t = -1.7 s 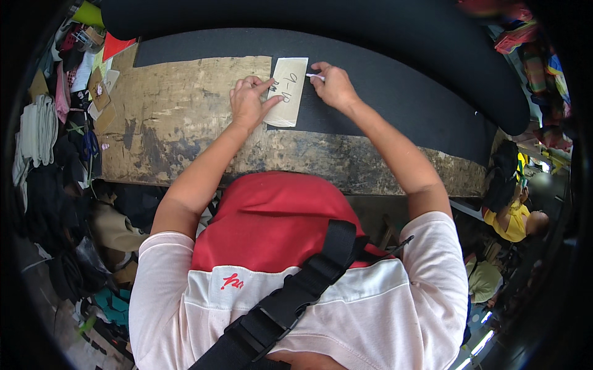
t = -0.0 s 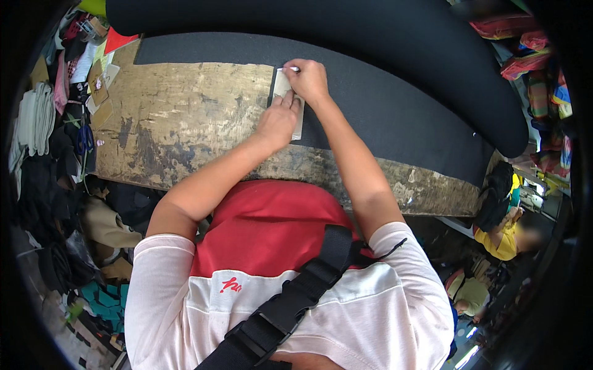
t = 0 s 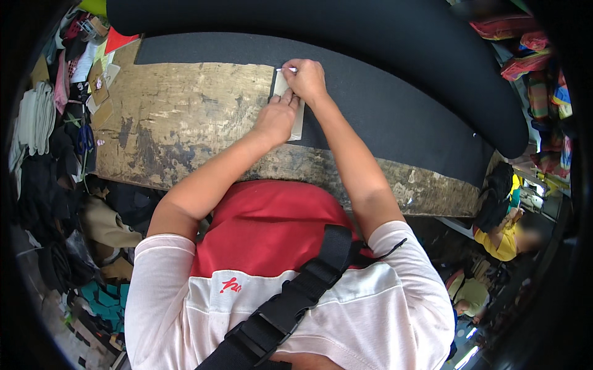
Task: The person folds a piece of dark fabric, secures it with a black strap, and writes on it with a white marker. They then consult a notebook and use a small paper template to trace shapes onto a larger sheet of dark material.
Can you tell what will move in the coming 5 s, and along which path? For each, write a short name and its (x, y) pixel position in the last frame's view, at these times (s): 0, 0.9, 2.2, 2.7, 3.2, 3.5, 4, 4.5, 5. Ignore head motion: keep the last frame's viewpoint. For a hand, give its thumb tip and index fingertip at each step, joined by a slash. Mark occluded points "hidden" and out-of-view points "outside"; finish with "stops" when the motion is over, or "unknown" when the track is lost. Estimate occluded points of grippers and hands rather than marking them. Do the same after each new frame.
tan cardboard template: (290, 105) (290, 106) (335, 109) (336, 109) (339, 110) (341, 110) (399, 115) (375, 118) (371, 121)
white peel-off marking pencil: (288, 69) (279, 141) (338, 88) (345, 73) (336, 80) (348, 95) (370, 126) (362, 129) (342, 86)
left hand: (285, 123)/(294, 97) (285, 112)/(296, 73) (308, 122)/(313, 94) (308, 124)/(313, 97) (306, 123)/(313, 98) (305, 119)/(311, 92) (337, 93)/(347, 82) (334, 136)/(343, 103) (332, 136)/(337, 106)
right hand: (288, 70)/(289, 67) (278, 142)/(280, 141) (335, 88)/(337, 83) (339, 71)/(339, 71) (338, 82)/(338, 81) (321, 146)/(321, 147) (374, 126)/(366, 126) (352, 131)/(357, 118) (347, 86)/(346, 85)

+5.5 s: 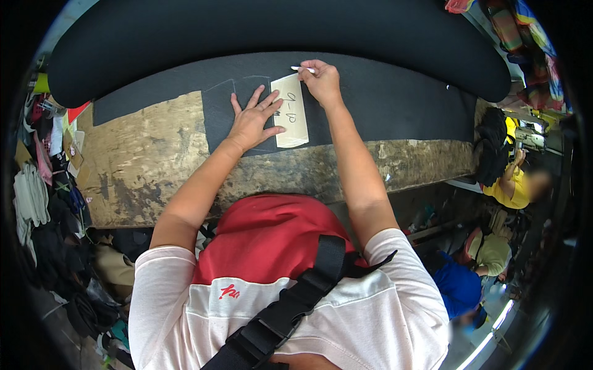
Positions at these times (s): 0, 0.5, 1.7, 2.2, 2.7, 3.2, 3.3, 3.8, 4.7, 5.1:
white peel-off marking pencil: (304, 69) (297, 73) (307, 107) (292, 113) (290, 114) (298, 124) (300, 121) (286, 114) (289, 106) (272, 118)
white paper wrapper strip: hidden hidden hidden hidden hidden (279, 103) (285, 102) (280, 101) (273, 105) (248, 110)
left hand: (282, 131)/(280, 102) (281, 131)/(279, 101) (291, 119)/(292, 99) (280, 123)/(287, 106) (276, 112)/(284, 106) (269, 101)/(275, 92) (272, 101)/(277, 85) (278, 104)/(268, 75) (259, 109)/(253, 80) (233, 121)/(225, 100)
right hand: (300, 69)/(300, 67) (300, 76)/(295, 73) (320, 117)/(315, 114) (305, 122)/(294, 114) (300, 124)/(294, 116) (305, 108)/(296, 134) (305, 105)/(298, 132) (282, 130)/(295, 103) (289, 104)/(280, 95) (265, 94)/(255, 100)

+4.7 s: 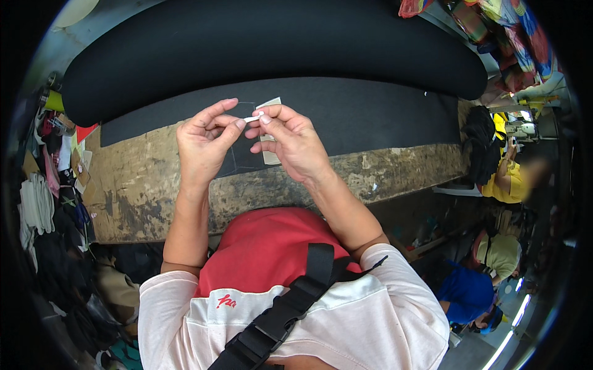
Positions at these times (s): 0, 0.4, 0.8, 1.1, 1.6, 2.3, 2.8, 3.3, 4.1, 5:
tan cardboard template: (271, 132) (271, 132) (271, 132) (271, 132) (271, 132) (271, 132) (271, 132) (271, 132) (310, 129) (298, 130)
white peel-off marking pencil: (262, 118) (252, 131) (193, 142) (172, 138) (162, 130) (167, 135) (232, 140) (321, 167) (328, 126) (286, 97)
white paper wrapper strip: (250, 119) (233, 127) (177, 145) (158, 143) (141, 161) hidden hidden hidden hidden hidden
left hand: (240, 123)/(234, 100) (221, 137)/(215, 120) (166, 156)/(161, 145) (148, 156)/(144, 147) (137, 163)/(135, 154) (93, 138)/(96, 140) (222, 134)/(226, 130) (308, 164)/(313, 149) (313, 163)/(314, 150) (296, 147)/(287, 117)
right hand: (262, 116)/(255, 111) (245, 112)/(238, 118) (185, 124)/(181, 136) (165, 123)/(163, 133) (155, 129)/(159, 135) (167, 143)/(164, 129) (231, 145)/(230, 141) (322, 158)/(318, 166) (316, 130)/(318, 118) (286, 96)/(284, 95)

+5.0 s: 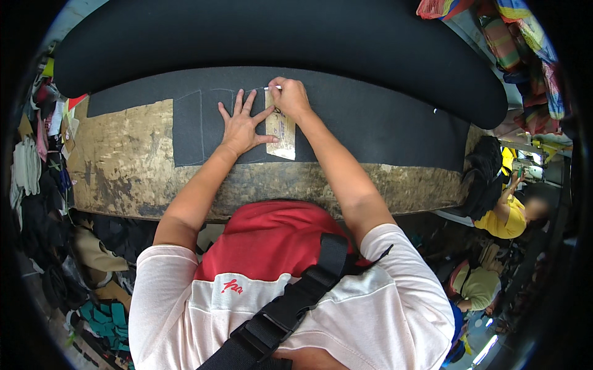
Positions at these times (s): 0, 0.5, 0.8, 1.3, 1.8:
tan cardboard template: (281, 126) (280, 123) (280, 121) (281, 121) (317, 117)
white peel-off marking pencil: (273, 88) (295, 91) (306, 99) (325, 113) (343, 128)
left hand: (275, 143)/(272, 109) (276, 142)/(271, 108) (276, 142)/(270, 107) (275, 123)/(273, 92) (308, 150)/(311, 123)
right hand: (273, 87)/(272, 85) (299, 90)/(299, 89) (296, 140)/(299, 143) (309, 152)/(311, 151) (329, 137)/(337, 122)

